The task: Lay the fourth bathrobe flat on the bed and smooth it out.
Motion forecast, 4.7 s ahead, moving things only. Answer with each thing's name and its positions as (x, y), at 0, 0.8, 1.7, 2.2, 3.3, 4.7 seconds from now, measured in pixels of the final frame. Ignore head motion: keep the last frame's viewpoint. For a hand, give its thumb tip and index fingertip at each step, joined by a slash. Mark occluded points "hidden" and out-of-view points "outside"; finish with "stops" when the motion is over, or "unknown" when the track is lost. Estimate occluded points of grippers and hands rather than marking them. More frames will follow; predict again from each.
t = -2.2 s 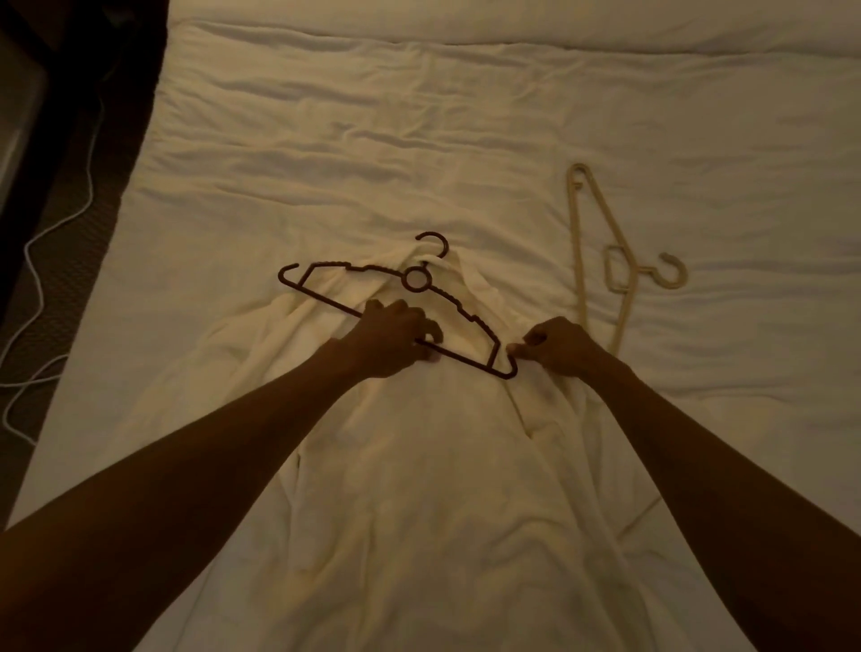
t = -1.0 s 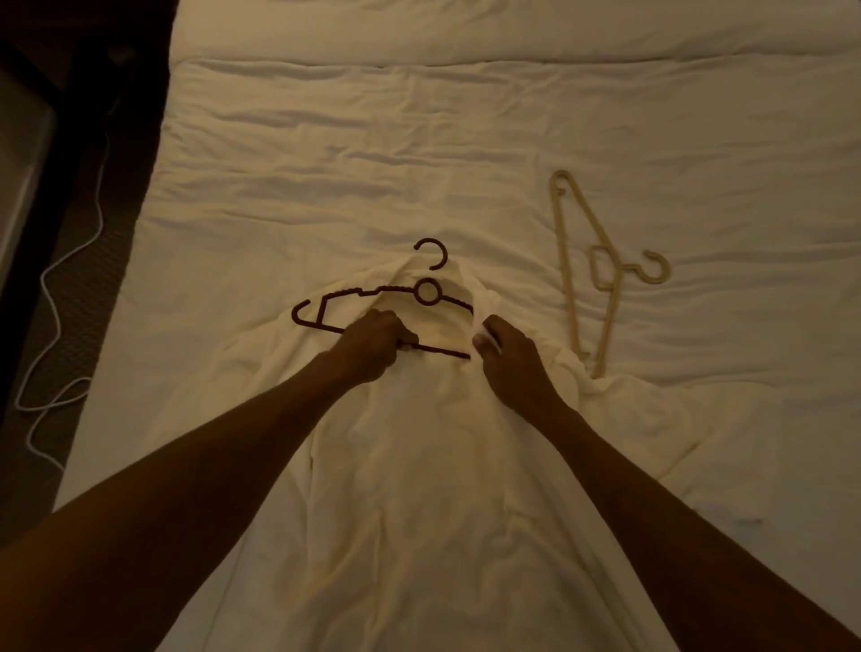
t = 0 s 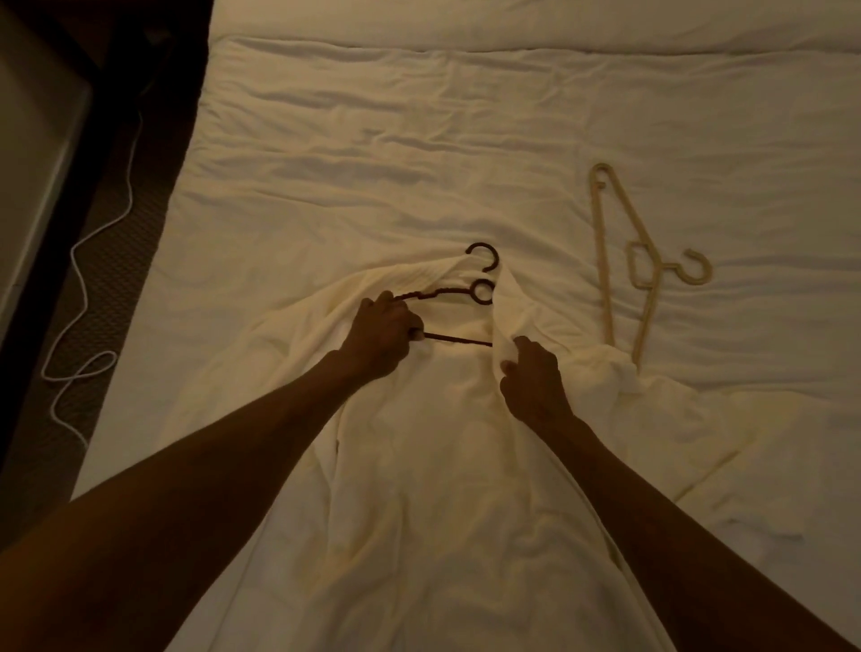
dark brown plastic hanger: (482, 293) (473, 293) (475, 288) (475, 288) (472, 264) (466, 267)
white bathrobe with round logo: (444, 504) (409, 509) (451, 506) (452, 468) (451, 478) outside
left hand: (411, 326)/(421, 333) (319, 327)/(319, 329) (451, 394)/(445, 390) (465, 233)/(454, 227) (478, 231)/(472, 209) outside/(599, 612)
right hand: (505, 369)/(515, 341) (425, 332)/(426, 334) (497, 312)/(522, 294) (500, 274)/(509, 278) (491, 280)/(505, 279) outside

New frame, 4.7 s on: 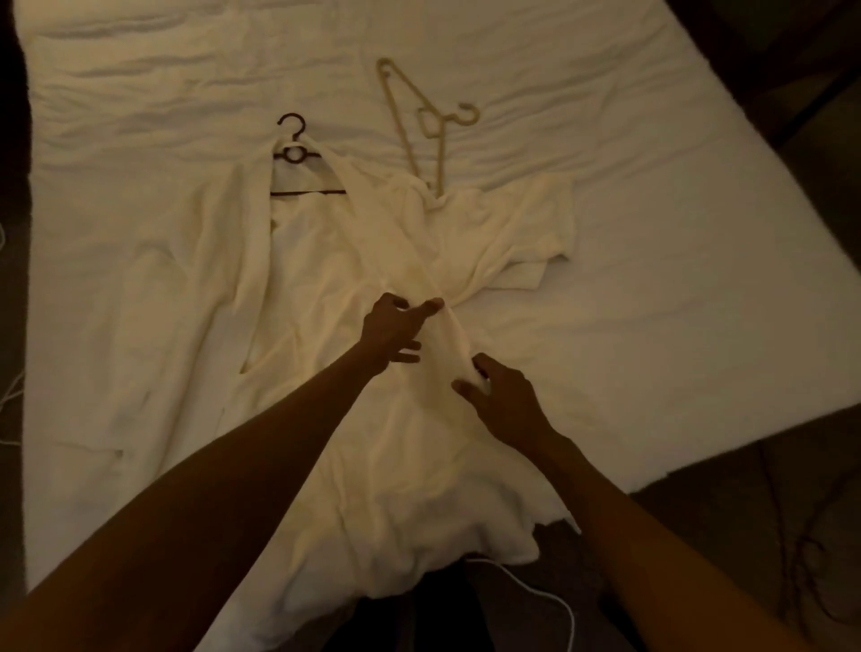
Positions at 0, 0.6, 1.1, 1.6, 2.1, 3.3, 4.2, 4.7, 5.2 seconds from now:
white bathrobe with round logo: (343, 363) (323, 388) (290, 395) (293, 394) (274, 422) (304, 407) (356, 379) stops
left hand: (442, 297)/(412, 308) (347, 370)/(348, 353) (312, 396)/(306, 384) (310, 465)/(312, 461) (219, 481)/(217, 487) (242, 637)/(249, 600) (254, 388)/(253, 377) (255, 254)/(253, 244) (280, 221)/(251, 213)
right hand: (453, 377)/(462, 372) (440, 481)/(457, 457) (302, 531)/(331, 515) (406, 439)/(446, 414) (310, 518)/(326, 494) (339, 566)/(340, 570) (346, 383)/(353, 383) (324, 252)/(337, 252) (315, 207)/(328, 200)

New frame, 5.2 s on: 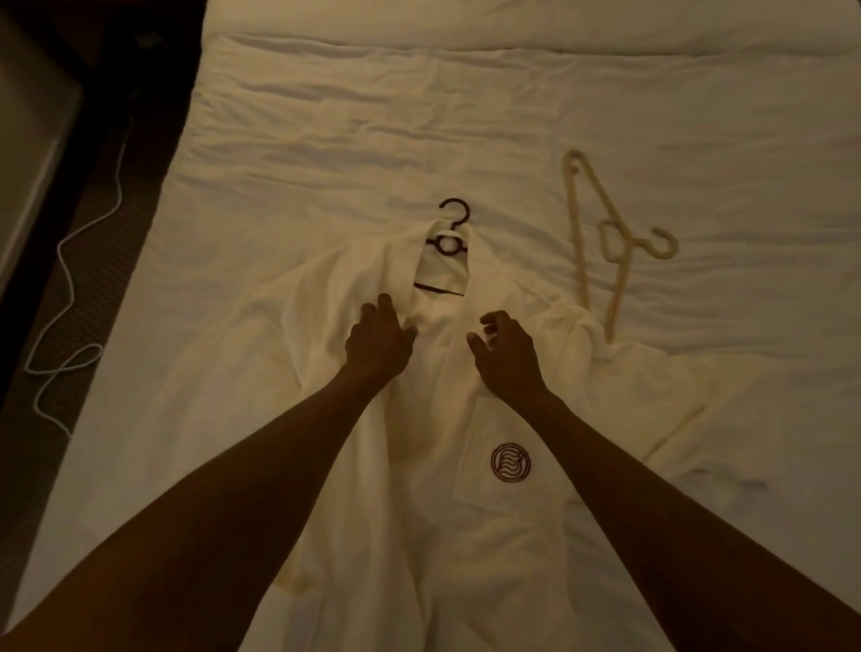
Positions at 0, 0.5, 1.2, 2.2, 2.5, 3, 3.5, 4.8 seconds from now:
white bathrobe with round logo: (430, 491) (425, 485) (427, 493) (414, 515) (406, 518) (399, 520) (387, 531) (378, 544)
left hand: (416, 326)/(383, 302) (429, 287)/(423, 296) (369, 354)/(364, 354) (252, 529)/(248, 533) (220, 539)/(228, 543) (273, 591)/(281, 589) outside (316, 556)/(314, 559)
right hand: (469, 332)/(483, 321) (479, 301)/(474, 309) (446, 386)/(451, 385) (386, 505)/(410, 486) (262, 556)/(326, 527) (380, 598)/(393, 592) (324, 592)/(385, 590) (360, 567)/(395, 572)

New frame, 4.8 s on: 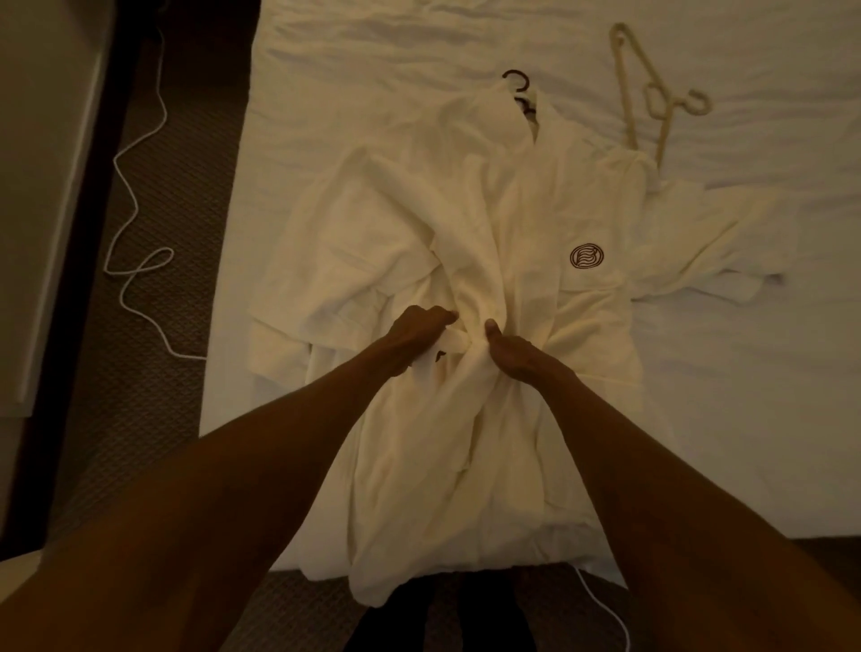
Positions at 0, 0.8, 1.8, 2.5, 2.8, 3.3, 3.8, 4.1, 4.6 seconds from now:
white bathrobe with round logo: (484, 329) (480, 328) (470, 336) (470, 336) (470, 336) (470, 336) (519, 340) (540, 345) (548, 347)
white bathrobe belt: (455, 340) (406, 340) (386, 314) (356, 257) (342, 234) (442, 206) (526, 239) stops
left hand: (456, 309)/(444, 328) (412, 301)/(415, 342) (369, 322)/(374, 312) (304, 254)/(315, 268) (297, 225)/(302, 242) (381, 196)/(381, 197) (595, 315)/(562, 313) (662, 358)/(602, 318) (589, 358)/(580, 322)
right hand: (487, 321)/(502, 345) (473, 335)/(500, 340) (407, 312)/(401, 308) (446, 263)/(444, 264) (359, 238)/(347, 247) (542, 236)/(555, 236) (650, 384)/(637, 385) (666, 434)/(639, 397) (650, 365)/(643, 365)

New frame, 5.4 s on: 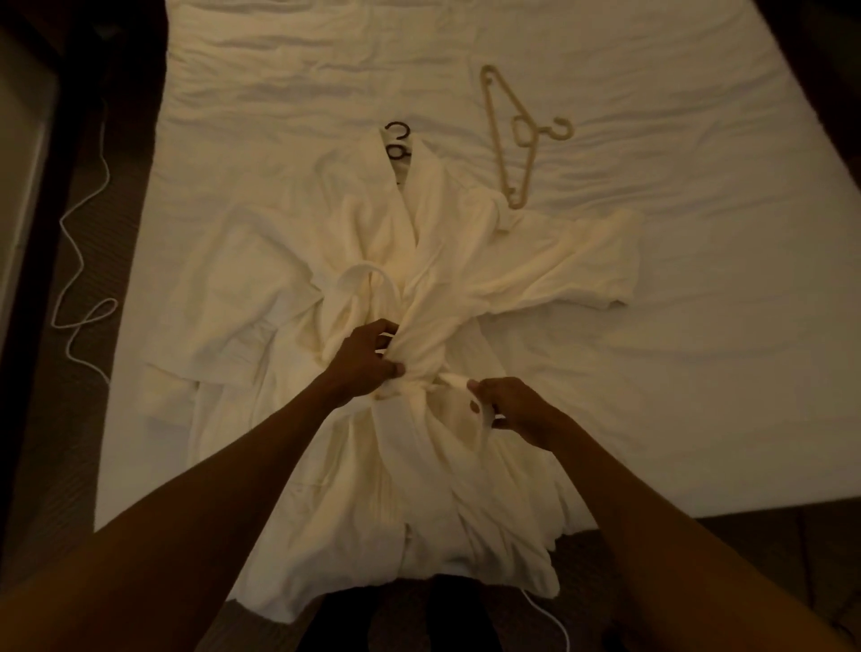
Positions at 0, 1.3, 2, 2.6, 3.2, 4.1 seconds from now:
white bathrobe belt: (455, 383) (507, 304) (505, 256) (514, 214) (480, 249) (483, 279)
left hand: (406, 372)/(404, 339) (506, 311)/(502, 309) (495, 272)/(492, 273) (427, 246)/(429, 251) (361, 308)/(352, 306) (352, 250)/(365, 261)
right hand: (466, 381)/(465, 402) (525, 285)/(518, 304) (537, 226)/(532, 262) (542, 168)/(550, 209) (490, 247)/(516, 244) (481, 215)/(489, 222)

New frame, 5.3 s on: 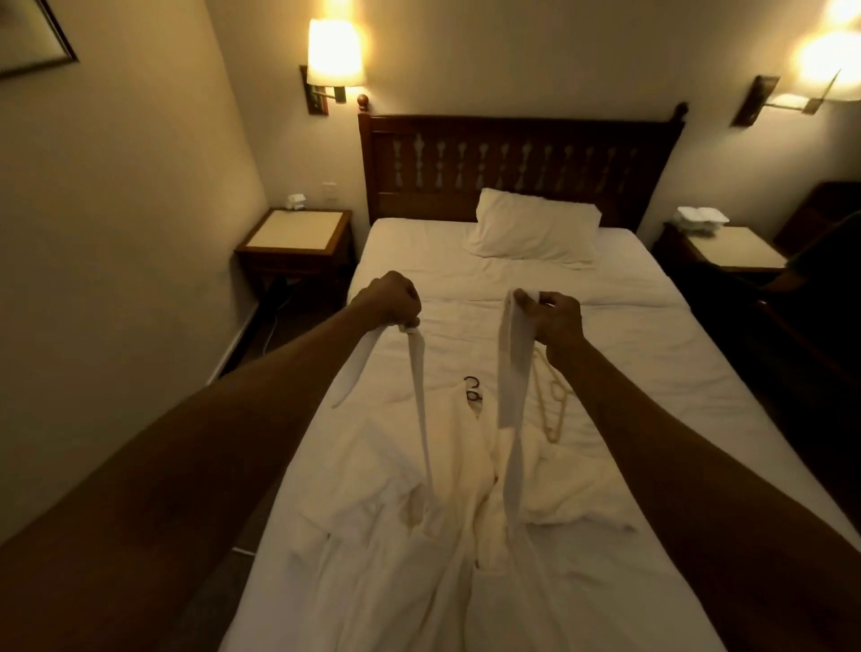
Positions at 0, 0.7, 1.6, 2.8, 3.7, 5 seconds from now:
white bathrobe belt: (511, 390) (523, 360) (511, 340) (499, 328) (542, 324) (513, 302)
left hand: (415, 321)/(413, 312) (440, 283)/(441, 274) (377, 238)/(379, 210) (487, 216)/(487, 208) (524, 255)/(525, 259) (506, 229)/(499, 240)
right hand: (514, 288)/(524, 298) (532, 225)/(528, 237) (507, 177)/(513, 180) (538, 202)/(534, 201) (559, 235)/(552, 233) (542, 244)/(556, 232)

